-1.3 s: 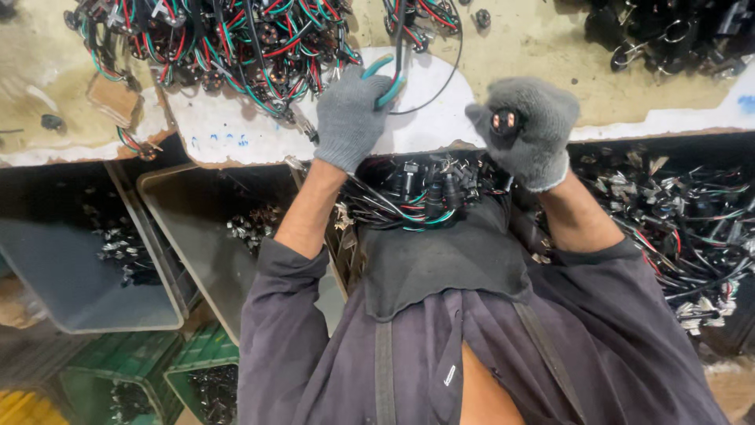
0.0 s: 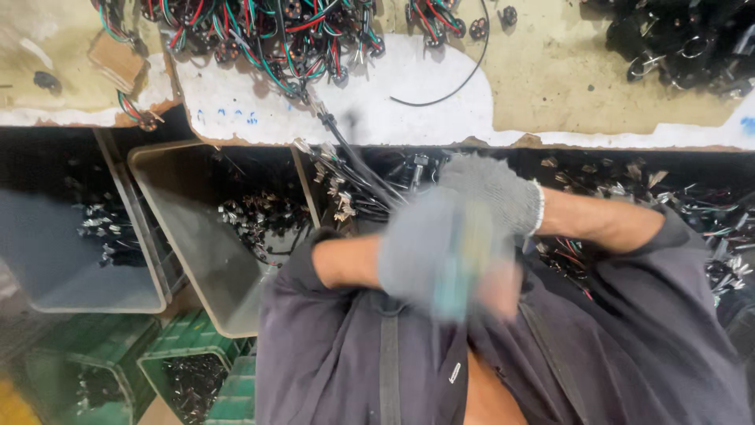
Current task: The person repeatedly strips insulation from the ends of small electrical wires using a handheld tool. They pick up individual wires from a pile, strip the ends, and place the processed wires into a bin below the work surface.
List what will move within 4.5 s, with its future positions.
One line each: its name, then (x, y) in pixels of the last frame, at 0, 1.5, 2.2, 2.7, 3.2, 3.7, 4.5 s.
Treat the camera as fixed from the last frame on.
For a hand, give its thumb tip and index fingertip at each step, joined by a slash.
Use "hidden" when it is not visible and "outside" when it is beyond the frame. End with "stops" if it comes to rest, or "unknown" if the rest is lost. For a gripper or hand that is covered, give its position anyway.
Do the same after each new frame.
teal-handled pliers: (460, 260) (406, 127) (381, 221) (267, 91) (414, 78) (394, 76) (371, 136)
black switch housing: hidden (485, 151) (468, 168) (457, 179) hidden hidden hidden
black cable with colored wires: hidden (422, 80) (393, 99) (375, 176) hidden hidden hidden
black switch housing: hidden hidden hidden hidden hidden (663, 46) (485, 152)
black cable with colored wires: hidden hidden hidden hidden (409, 23) (403, 20) (421, 76)
left hand: (479, 187)/(460, 160) (451, 154)/(448, 143) (410, 267)/(433, 266) (339, 102)/(329, 101) (426, 89)/(413, 82) (401, 86)/(400, 75) (431, 149)/(424, 108)
right hand: (443, 235)/(441, 205) (457, 147)/(469, 123) (436, 214)/(442, 188) (472, 172)/(453, 147) (527, 102)/(538, 73) (616, 50)/(642, 26) (461, 149)/(474, 132)

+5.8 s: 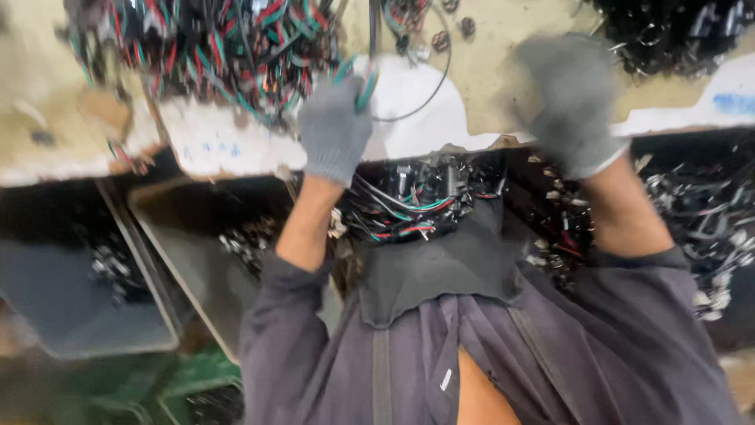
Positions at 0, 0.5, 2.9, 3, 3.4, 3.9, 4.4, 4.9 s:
teal-handled pliers: (356, 85) (373, 86) (370, 74) (372, 71) (384, 70) (383, 52) (312, 71) (356, 130)
black switch housing: hidden hidden hidden hidden hidden hidden (477, 14) (463, 117)
black cable with colored wires: hidden hidden (380, 28) (384, 28) (385, 18) (379, 7) (365, 19) (388, 51)
left hand: (369, 91)/(363, 85) (391, 111)/(373, 89) (372, 90)/(370, 76) (377, 86)/(373, 71) (394, 87)/(378, 66) (406, 84)/(378, 62) (358, 91)/(355, 64) (410, 149)/(406, 112)
right hand: (505, 107)/(516, 72) (602, 35)/(591, 21) outside unknown

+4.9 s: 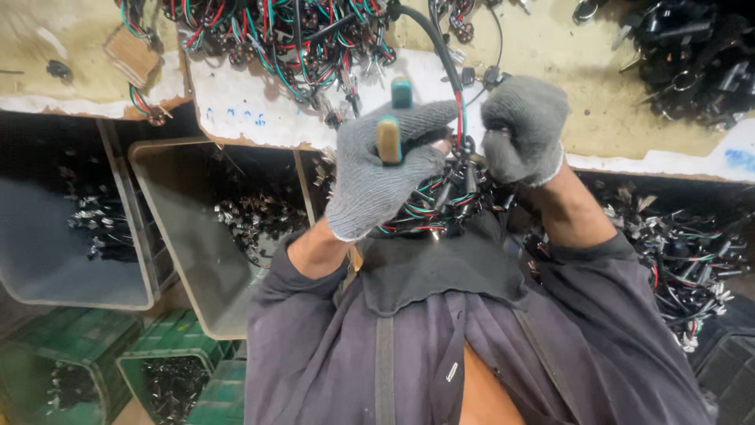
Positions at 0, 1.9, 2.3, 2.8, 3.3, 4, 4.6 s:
teal-handled pliers: (394, 120) (458, 2) (451, 15) (400, 84) (403, 85) (424, 135) (393, 196)
black switch housing: hidden hidden (502, 83) (607, 96) (510, 151) (487, 158) hidden
black cable with colored wires: hidden hidden hidden (434, 30) (421, 32) (494, 85) (461, 118)
left hand: (443, 149)/(446, 112) outside (464, 8)/(437, 13) (406, 95)/(404, 89) (391, 100)/(396, 88) (451, 163)/(463, 131) (480, 277)/(494, 270)
right hand: (477, 129)/(488, 117) (478, 137)/(493, 109) (501, 98)/(523, 80) (624, 102)/(592, 89) (481, 152)/(499, 143) (455, 160)/(475, 134) (447, 199)/(456, 187)

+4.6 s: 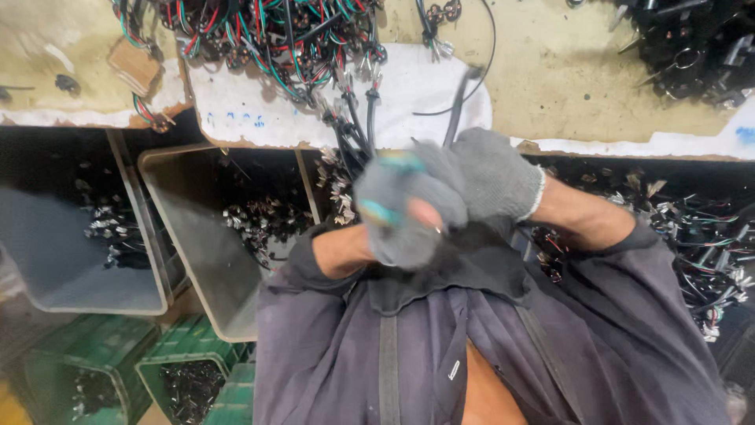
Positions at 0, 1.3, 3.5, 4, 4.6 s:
teal-handled pliers: (387, 189) (415, 141) (449, 20) (463, 49) (447, 137)
black switch housing: hidden hidden outside (532, 91) (486, 147)
black cable with colored wires: hidden hidden outside outside (513, 88)
left hand: (480, 268)/(493, 260) (429, 144)/(413, 147) (467, 45)/(452, 31) (451, 54)/(452, 42) (455, 155)/(466, 131)
right hand: (448, 193)/(457, 180) (412, 8)/(435, 8) outside (495, 74)/(521, 64) (454, 183)/(457, 144)

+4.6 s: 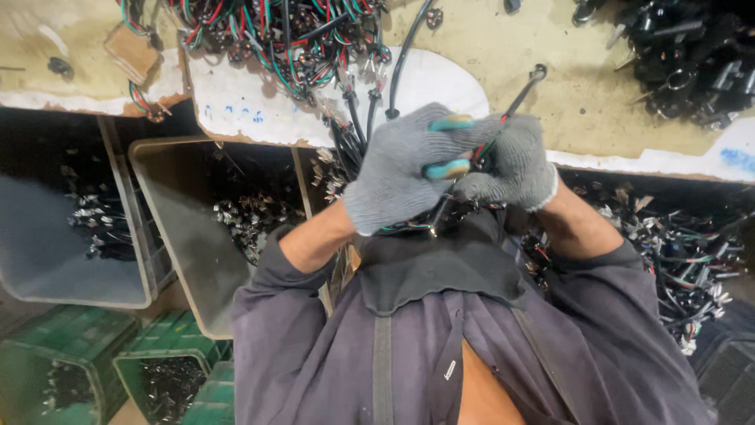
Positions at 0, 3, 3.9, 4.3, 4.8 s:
teal-handled pliers: (448, 146) (412, 68) (426, 215) (477, 346) (272, 59)
black cable with colored wires: hidden (440, 26) (434, 99) (380, 155) hidden
left hand: (455, 165)/(468, 142) (425, 77)/(442, 58) (487, 281)/(488, 257) (521, 360)/(501, 301) (291, 71)/(285, 69)

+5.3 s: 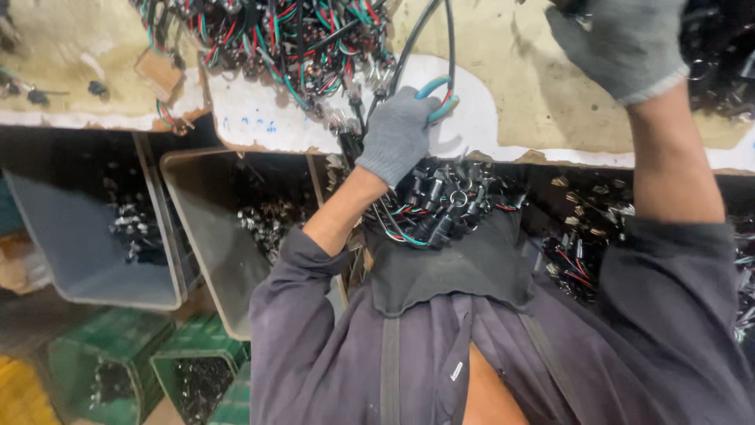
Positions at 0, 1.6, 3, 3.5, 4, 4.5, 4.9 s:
teal-handled pliers: (436, 99) (439, 129) (469, 30) (424, 45) (433, 88) (434, 75) (338, 139)
black cable with colored wires: (446, 12) (492, 41) hidden hidden hidden hidden hidden
black switch housing: hidden hidden hidden hidden hidden (538, 151) (514, 169)
black cable with colored wires: hidden hidden hidden (455, 43) (450, 62) (467, 55) (418, 81)
left hand: (447, 118)/(436, 110) (462, 157)/(472, 121) (466, 15)/(447, 10) (459, 59)/(442, 51) (438, 116)/(428, 98) (449, 89)/(460, 58) (404, 149)/(398, 110)
right hand: (563, 17)/(569, 6) (462, 185)/(480, 143) (501, 168)/(518, 141) unknown

